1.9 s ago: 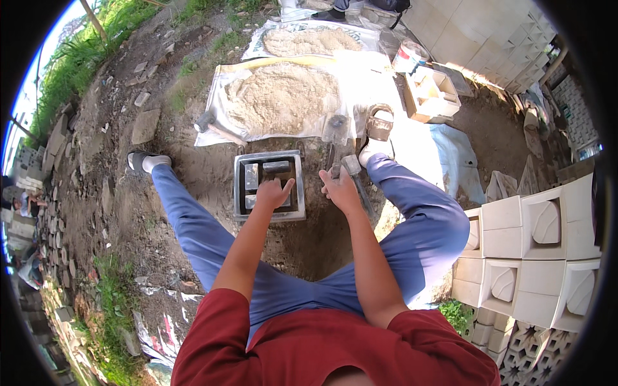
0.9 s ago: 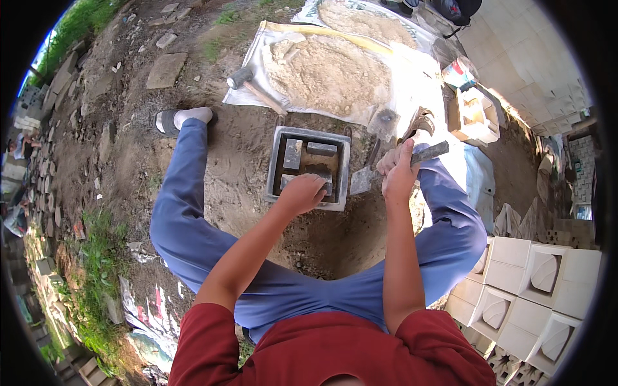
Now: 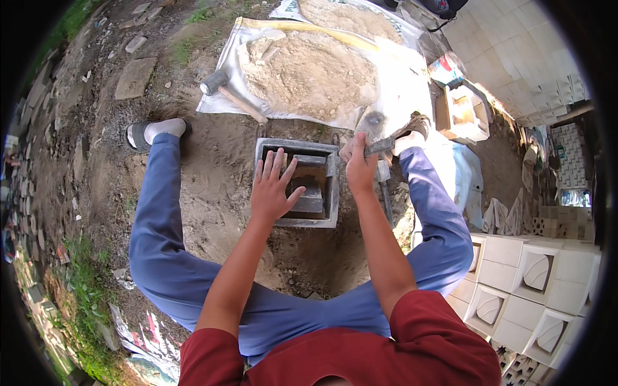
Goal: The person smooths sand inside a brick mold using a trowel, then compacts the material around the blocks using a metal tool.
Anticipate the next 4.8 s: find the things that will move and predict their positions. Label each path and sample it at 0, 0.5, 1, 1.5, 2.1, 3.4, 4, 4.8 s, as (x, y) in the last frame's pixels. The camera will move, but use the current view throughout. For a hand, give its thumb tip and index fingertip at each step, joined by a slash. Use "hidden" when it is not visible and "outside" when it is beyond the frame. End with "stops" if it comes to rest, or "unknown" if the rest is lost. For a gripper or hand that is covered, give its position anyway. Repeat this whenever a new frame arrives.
metal tamping bar with a flat foot: (367, 151) (347, 152) (347, 149) (345, 146) (348, 147) (342, 150) (350, 154) (354, 155)
left hand: (303, 186)/(297, 157) (299, 186)/(295, 158) (296, 185)/(287, 154) (296, 189)/(289, 156) (291, 188)/(290, 157) (285, 188)/(284, 157) (293, 187)/(295, 157) (291, 183)/(296, 153)
right hand: (361, 131)/(356, 153) (333, 133)/(341, 154) (341, 127)/(341, 150) (337, 125)/(335, 147) (338, 131)/(332, 153) (331, 132)/(326, 151) (336, 135)/(331, 153) (345, 137)/(338, 155)

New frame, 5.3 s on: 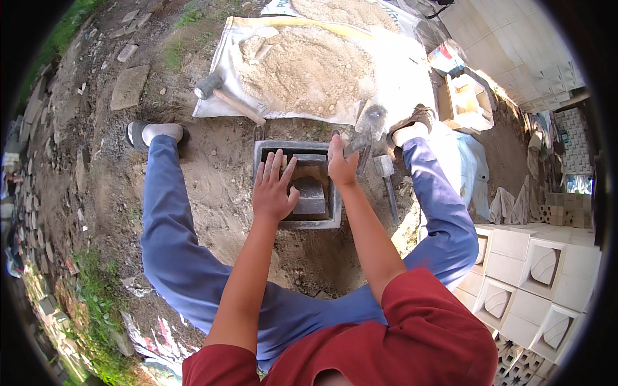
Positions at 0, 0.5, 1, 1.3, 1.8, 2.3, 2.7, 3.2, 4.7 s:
metal tamping bar with a flat foot: (348, 152) (353, 155) (352, 156) (364, 150) (363, 152) (359, 152) (363, 149) (355, 152) (364, 147)
right hand: (335, 135)/(331, 155) (370, 140)/(358, 159) (355, 136)/(355, 159) (381, 127)/(372, 154) (376, 131)/(370, 156) (373, 128)/(364, 153) (388, 130)/(368, 154) (363, 130)/(360, 155) (372, 119)/(360, 143)

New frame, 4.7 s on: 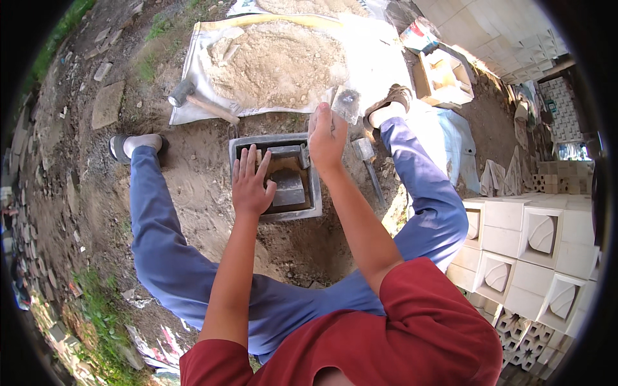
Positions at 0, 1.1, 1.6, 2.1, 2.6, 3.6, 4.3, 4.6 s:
metal tamping bar with a flat foot: (322, 133) (320, 135) (325, 130) (327, 135) (324, 133) (326, 142) (323, 165) (329, 162)
right hand: (325, 104)/(318, 130) (328, 109)/(317, 129) (329, 104)/(319, 123) (334, 106)/(319, 119) (337, 102)/(320, 120) (331, 109)/(320, 128) (324, 138)/(318, 161) (330, 136)/(324, 160)

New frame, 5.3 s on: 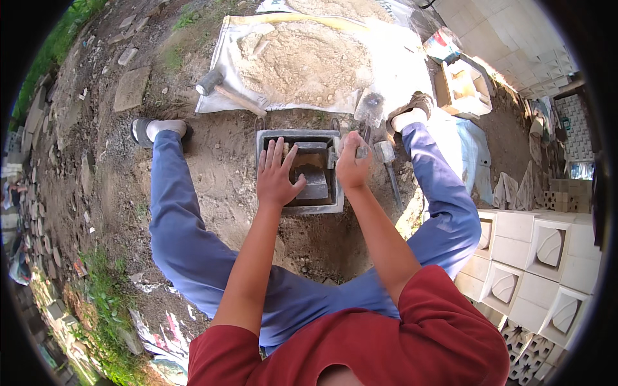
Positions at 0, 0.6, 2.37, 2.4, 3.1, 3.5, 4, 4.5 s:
metal tamping bar with a flat foot: (351, 152) (353, 158) (368, 191) (369, 192) (370, 190) (357, 187) (350, 180) (357, 185)
right hand: (362, 129)/(350, 145) (349, 136)/(343, 155) (394, 182)/(363, 191) (397, 184)/(364, 191) (400, 186)/(368, 195) (381, 184)/(353, 191) (332, 161)/(342, 185) (354, 163)/(348, 185)

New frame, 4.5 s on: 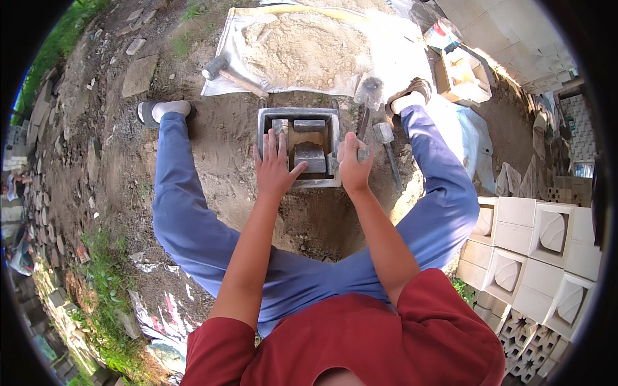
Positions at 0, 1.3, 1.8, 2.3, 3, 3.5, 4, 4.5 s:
metal tamping bar with a flat foot: (352, 154) (348, 139) (337, 128) (341, 118) (343, 129) (348, 146) (354, 142) (342, 131)
right hand: (348, 133)/(343, 154) (344, 116)/(336, 133) (330, 108)/(327, 123) (335, 94)/(330, 115) (333, 111)/(328, 129) (342, 127)/(340, 147) (345, 127)/(356, 151) (333, 115)/(346, 142)

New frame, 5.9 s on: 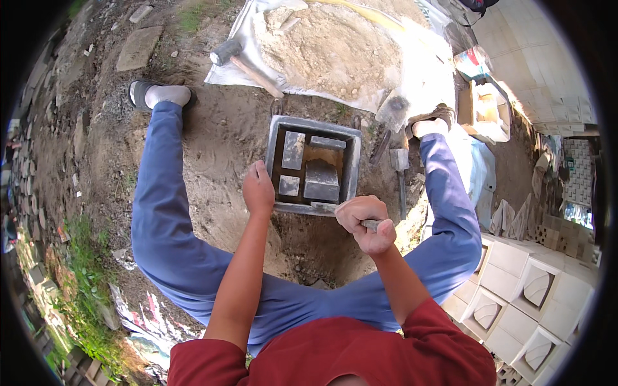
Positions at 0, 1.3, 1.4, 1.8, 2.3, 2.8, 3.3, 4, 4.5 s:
metal tamping bar with a flat foot: (355, 220) (298, 210) (299, 205) (284, 211) (280, 216) (297, 205) (313, 205) (345, 215) (347, 214)
left hand: (259, 162)/(263, 167) (222, 178)/(251, 157) (223, 177)/(251, 158) (224, 174)/(251, 155) (225, 175)/(252, 155) (227, 173)/(253, 154) (247, 164)/(259, 158) (257, 166)/(263, 166) (256, 164)/(259, 171)
right hand: (387, 225)/(364, 224) (309, 207)/(310, 212) (311, 199)/(310, 210) (283, 207)/(295, 214) (289, 220)/(296, 219) (297, 197)/(304, 209) (322, 208)/(323, 212) (356, 220)/(354, 218) (359, 226)/(354, 222)

